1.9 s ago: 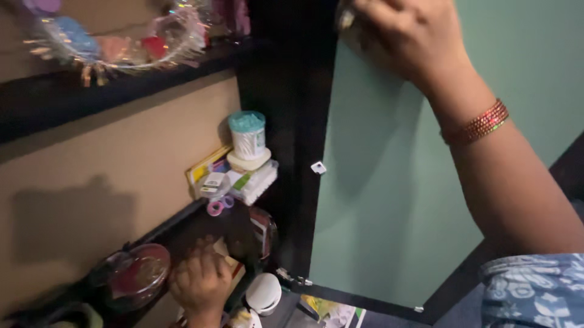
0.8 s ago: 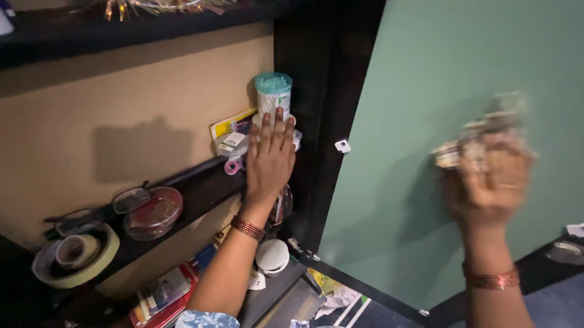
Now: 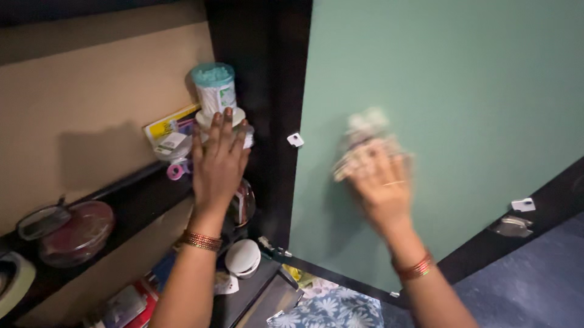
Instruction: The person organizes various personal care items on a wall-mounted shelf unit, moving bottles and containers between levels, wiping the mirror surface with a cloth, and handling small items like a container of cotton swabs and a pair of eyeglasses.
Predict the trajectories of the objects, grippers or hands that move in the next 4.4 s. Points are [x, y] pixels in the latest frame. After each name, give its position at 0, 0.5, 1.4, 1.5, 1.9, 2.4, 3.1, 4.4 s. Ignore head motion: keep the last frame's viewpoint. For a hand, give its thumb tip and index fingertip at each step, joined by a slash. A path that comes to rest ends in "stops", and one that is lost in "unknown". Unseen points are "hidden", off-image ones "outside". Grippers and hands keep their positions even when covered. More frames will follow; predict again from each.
checkered cloth: [365, 144] [426, 163] [453, 150] [381, 162] [364, 123] [366, 123] [341, 178] [432, 234]
left hand: [249, 150]/[243, 123] [249, 145]/[243, 120] [247, 151]/[243, 123] [247, 152]/[243, 123] [235, 155]/[243, 126] [237, 153]/[241, 125] [242, 154]/[247, 127] [244, 152]/[249, 126]
right hand: [361, 182]/[354, 170] [405, 189]/[408, 169] [405, 181]/[416, 161] [366, 191]/[362, 173] [332, 161]/[338, 136] [335, 155]/[348, 126] [328, 203]/[336, 181] [411, 230]/[444, 229]

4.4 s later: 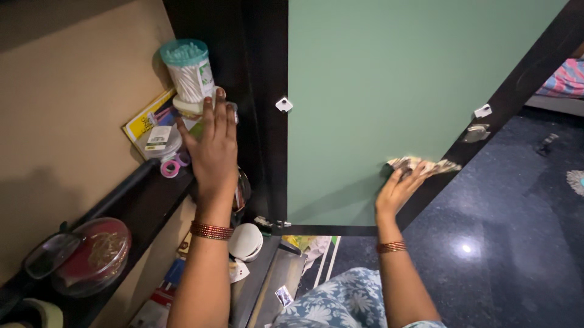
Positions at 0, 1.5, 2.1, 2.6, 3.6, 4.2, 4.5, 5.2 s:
checkered cloth: [418, 167] [360, 106] [407, 127] [431, 152] [299, 78] [260, 169] [266, 152] [300, 142]
left hand: [229, 131]/[228, 102] [246, 143]/[224, 105] [249, 145]/[225, 106] [249, 144]/[227, 106] [238, 140]/[224, 107] stops
right hand: [399, 168]/[426, 159] [353, 134]/[363, 102] [392, 151]/[405, 121] [420, 170]/[448, 147] [304, 108]/[296, 77] [283, 183]/[263, 174] [279, 167]/[262, 156] [309, 158]/[295, 145]

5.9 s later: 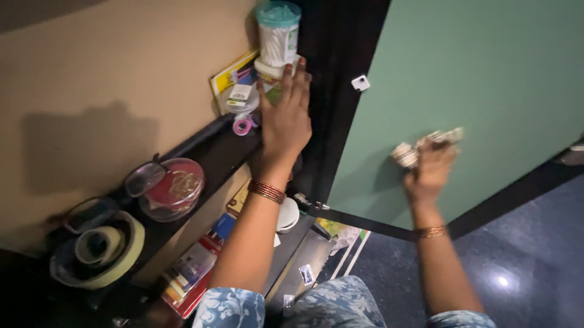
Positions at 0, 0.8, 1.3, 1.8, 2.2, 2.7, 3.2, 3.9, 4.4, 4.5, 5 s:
checkered cloth: [424, 146] [445, 205] [463, 184] [404, 222] [349, 196] [331, 200] [351, 207] [509, 168] [532, 109] outside outside
right hand: [418, 171]/[426, 141] [437, 202]/[473, 207] [443, 190]/[482, 182] [408, 213]/[403, 207] [352, 191]/[350, 187] [328, 198]/[325, 191] [347, 205]/[346, 199] [499, 176]/[539, 167] [516, 134]/[559, 100] [533, 108]/outside outside

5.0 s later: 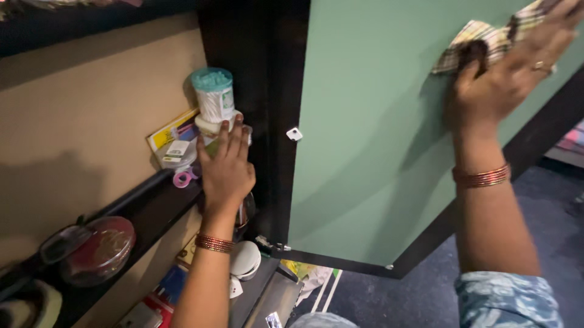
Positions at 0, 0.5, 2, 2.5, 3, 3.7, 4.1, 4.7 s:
checkered cloth: [488, 40] [297, 47] hidden hidden outside [340, 177] [369, 69] [322, 70]
left hand: [244, 161]/[243, 127] [242, 162]/[240, 126] [243, 156]/[240, 120] [245, 155]/[243, 122] [246, 154]/[245, 122] [248, 155]/[245, 121] [250, 157]/[245, 122] [254, 145]/[245, 119]
right hand: [460, 68]/[513, 24] [307, 65]/[297, 42] unknown

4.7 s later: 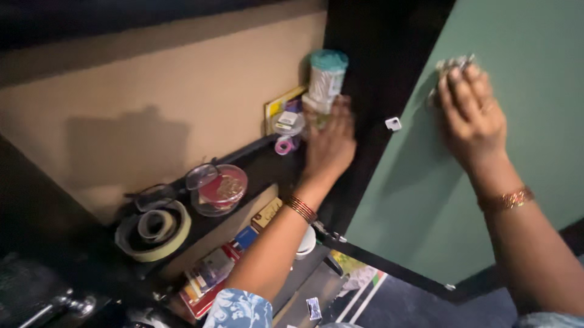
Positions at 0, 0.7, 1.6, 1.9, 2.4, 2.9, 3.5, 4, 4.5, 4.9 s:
checkered cloth: [452, 71] [433, 91] [343, 216] [366, 215] [364, 221] [361, 256] [377, 258] [382, 255] [384, 249] [338, 234]
cotton swab container with teal lid: [327, 76] [358, 98] [330, 243] [341, 238] [350, 244] [341, 219] [339, 62] [322, 80] stops
small clear jar with white label and pink rolls: [287, 128] [287, 128] [287, 128] [287, 128] [287, 128] [287, 128] [287, 128] [297, 148] [309, 168] [328, 244]
left hand: [350, 133]/[349, 106] [370, 117]/[336, 80] [336, 241]/[331, 217] [361, 261]/[331, 218] [367, 263]/[334, 222] [355, 237]/[321, 198] [357, 76]/[321, 53] [333, 113]/[284, 86] [322, 179]/[299, 154] [345, 250]/[327, 225]
right hand: [447, 93]/[446, 76] [437, 114]/[424, 100] [351, 245]/[338, 228] [380, 216]/[373, 203] [368, 229]/[356, 220] [365, 243]/[354, 232] [392, 250]/[381, 235] [396, 248]/[386, 234] [404, 242]/[395, 228] [338, 240]/[341, 224]

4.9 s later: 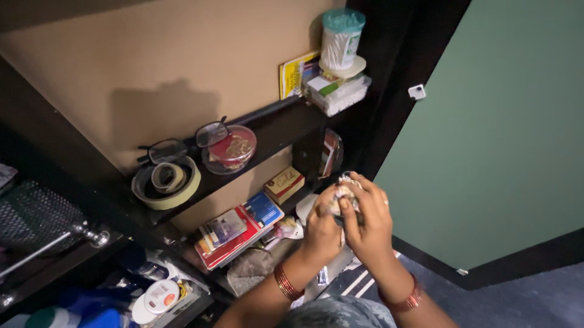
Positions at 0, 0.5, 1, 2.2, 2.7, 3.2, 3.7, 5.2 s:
checkered cloth: [345, 195] [332, 203] [345, 187] [363, 201] [376, 201] [398, 130] [356, 25] [332, 203]
small clear jar with white label and pink rolls: [336, 208] [328, 222] [333, 217] [308, 108] [315, 93] [319, 92] [312, 91] [302, 95]
left hand: [353, 214]/[335, 187] [345, 224]/[326, 196] [352, 223]/[315, 192] [329, 123]/[301, 94] [330, 111]/[304, 80] [322, 111]/[301, 78] [328, 108]/[299, 76] [324, 207]/[320, 183]
right hand: [345, 200]/[349, 185] [345, 198]/[348, 189] [354, 196]/[337, 192] [372, 194]/[361, 192] [384, 187]/[372, 185] [418, 119]/[409, 104] [335, 36]/[355, 6] [323, 188]/[325, 173]

